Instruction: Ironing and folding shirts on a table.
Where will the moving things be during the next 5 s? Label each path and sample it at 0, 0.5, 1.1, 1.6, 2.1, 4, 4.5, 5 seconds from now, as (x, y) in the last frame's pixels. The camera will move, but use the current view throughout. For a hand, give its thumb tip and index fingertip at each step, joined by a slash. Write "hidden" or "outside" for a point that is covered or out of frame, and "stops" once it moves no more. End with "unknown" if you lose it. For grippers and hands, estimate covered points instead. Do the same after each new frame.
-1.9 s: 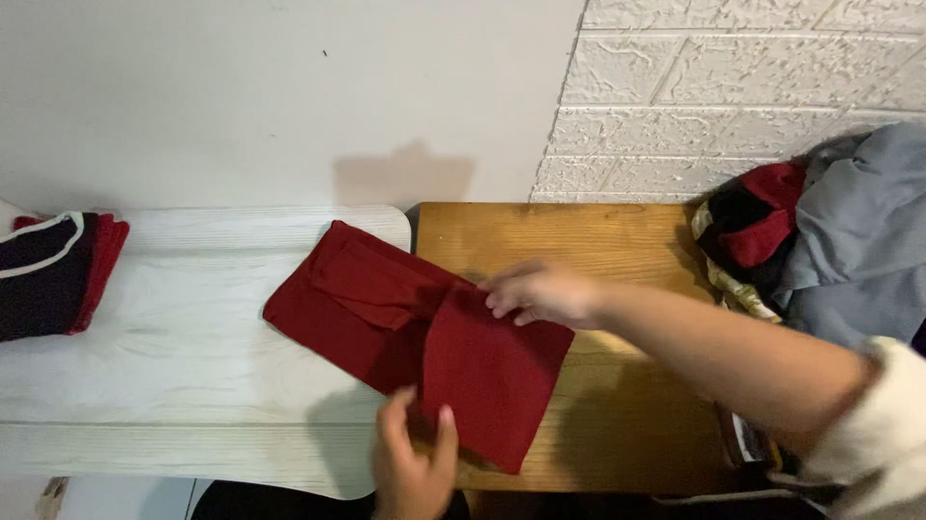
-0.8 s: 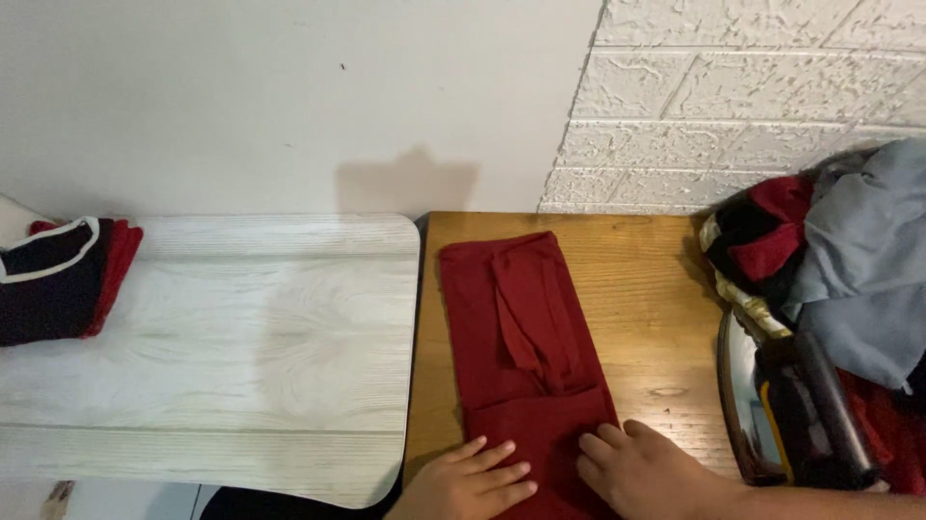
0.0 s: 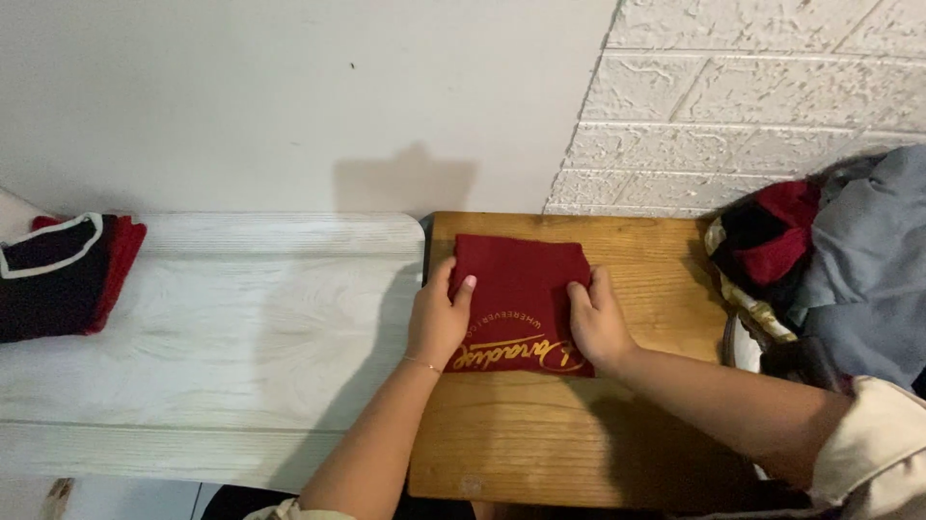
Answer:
dark red T-shirt with gold lettering: (519, 306) (528, 316) (547, 314) (528, 364) (467, 404) (99, 230) stops
gray T-shirt: (871, 263) (871, 263) (871, 263) (871, 263) (871, 263) (887, 259) (813, 311) (687, 400)
left hand: (473, 277)/(459, 264) (517, 331)/(464, 273) (551, 364)/(589, 325) (510, 427)/(485, 391) (412, 411)/(415, 393) (260, 284)/(239, 273) (419, 313)/(472, 294) (537, 397)/(567, 343)
right hand: (573, 284)/(574, 281) (595, 313)/(614, 281) (792, 312)/(763, 303) (766, 359)/(744, 359) (740, 384)/(719, 389) (855, 295)/outside unknown

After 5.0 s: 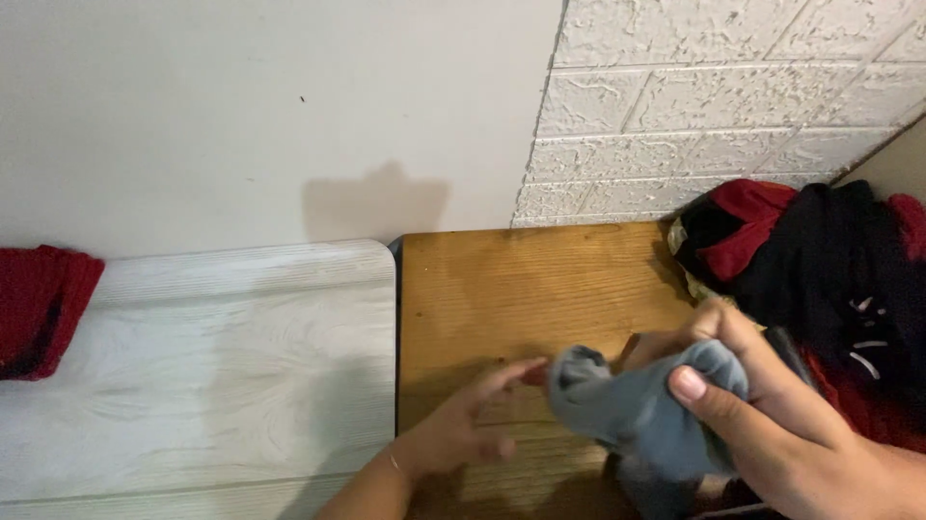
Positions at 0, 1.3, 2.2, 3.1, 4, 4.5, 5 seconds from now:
gray T-shirt: (654, 412) (543, 415) (411, 192) (477, 374) (475, 346) (469, 350) (479, 345)
left hand: (507, 427)/(537, 364) (504, 452)/(466, 440) outside (255, 510)/(288, 458) (400, 316)/(378, 263) (436, 424)/(410, 332) (436, 433)/(437, 354)
right hand: (687, 364)/(678, 345) (559, 498)/(542, 446) (794, 194)/(847, 158) (646, 470)/(632, 450) (590, 284)/(589, 232) (675, 474)/(656, 445) (603, 351)/(592, 265)

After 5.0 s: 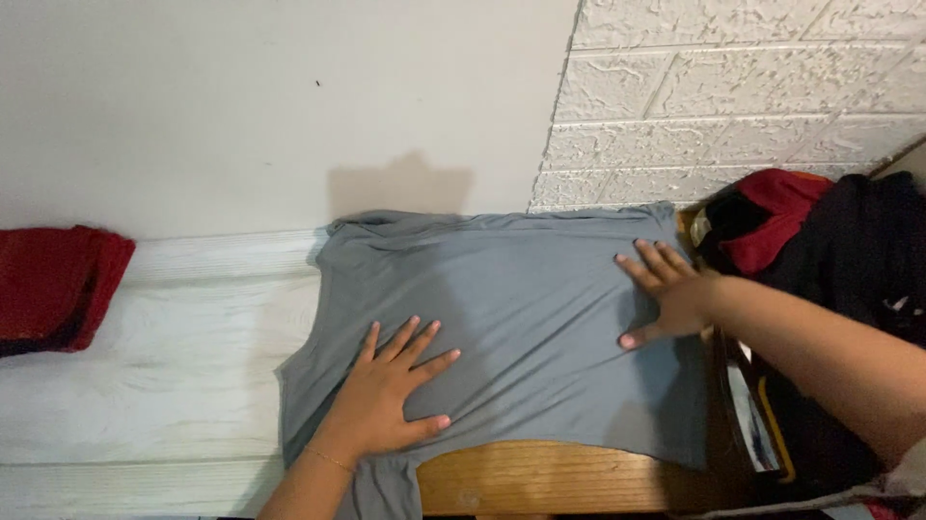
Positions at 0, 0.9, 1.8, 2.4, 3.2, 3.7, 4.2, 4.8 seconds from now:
clothes iron with black handle: (781, 412) (781, 412) (787, 402) (540, 369) (536, 355) (538, 365) (550, 355) (587, 348)
left hand: (449, 424)/(452, 345) (407, 292)/(382, 246) (498, 456)/(488, 390) (494, 415)/(447, 341) stops
right hand: (622, 349)/(614, 260) (646, 481)/(583, 359) (806, 408)/(838, 391) (574, 397)/(553, 347) (560, 390)/(543, 356) (585, 384)/(561, 375) (603, 369)/(578, 363) (628, 349)/(612, 354)

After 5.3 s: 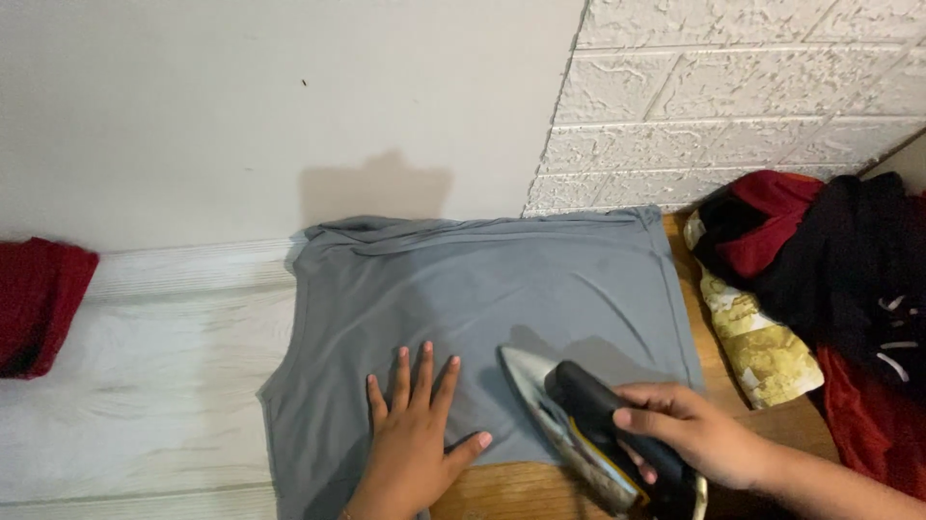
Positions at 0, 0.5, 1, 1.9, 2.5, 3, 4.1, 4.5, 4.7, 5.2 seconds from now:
clothes iron with black handle: (590, 428) (644, 402) (684, 373) (360, 466) (352, 475) (389, 449) (431, 301) (433, 388) (471, 338) (554, 367)
left hand: (488, 438)/(451, 357) (490, 438)/(451, 358) (489, 441)/(452, 359) (288, 482)/(252, 399) (303, 504)/(268, 401) (307, 509)/(268, 397) (302, 519)/(266, 395) (300, 481)/(267, 397) (295, 452)/(270, 398) (304, 471)/(271, 400)
right hand: (622, 410)/(597, 408) (673, 378)/(657, 390) (719, 353)/(704, 375) (364, 483)/(351, 458) (362, 491)/(345, 478) (373, 450)/(369, 440) (411, 289)/(410, 287) (430, 375)/(417, 353) (472, 332)/(463, 316) (568, 361)/(554, 342)

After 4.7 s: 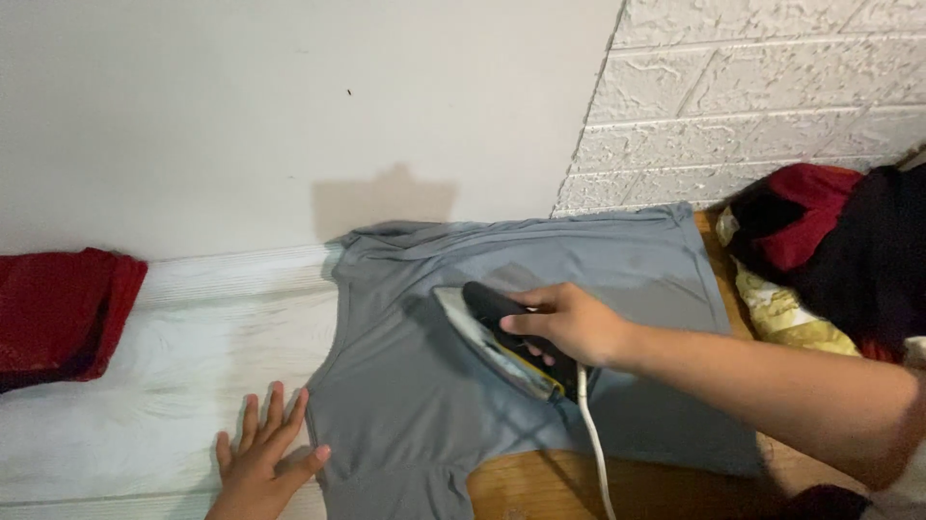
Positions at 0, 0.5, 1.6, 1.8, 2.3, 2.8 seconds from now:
clothes iron with black handle: (503, 338) (585, 368) (659, 432) (675, 428) (670, 439) (718, 376)
left hand: (330, 450)/(305, 397) (339, 469)/(306, 399) (320, 425)/(301, 401) (319, 425)/(306, 398) (319, 426)/(306, 397) (308, 433)/(306, 401)
right hand: (506, 333)/(495, 317) (601, 361)/(585, 343) (708, 435)/(677, 394) (714, 426)/(682, 388) (722, 440)/(684, 400) (752, 371)/(740, 353)

